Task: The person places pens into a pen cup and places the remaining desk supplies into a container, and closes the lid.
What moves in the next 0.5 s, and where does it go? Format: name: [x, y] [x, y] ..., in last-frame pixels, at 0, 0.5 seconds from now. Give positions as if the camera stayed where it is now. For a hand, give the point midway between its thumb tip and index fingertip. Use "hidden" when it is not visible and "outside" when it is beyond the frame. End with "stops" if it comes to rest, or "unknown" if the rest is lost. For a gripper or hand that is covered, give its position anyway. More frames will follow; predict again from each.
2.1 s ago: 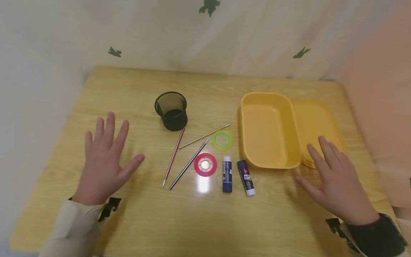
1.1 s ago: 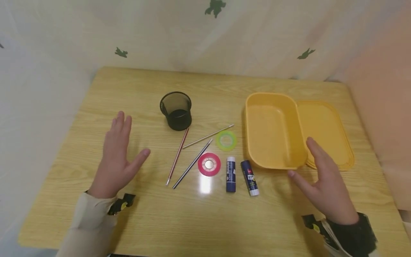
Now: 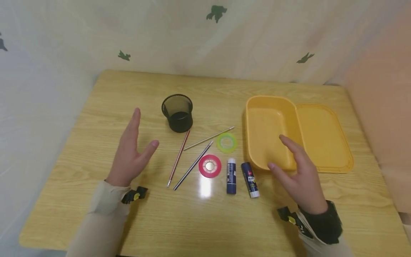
right hand: [276, 152] [265, 148]

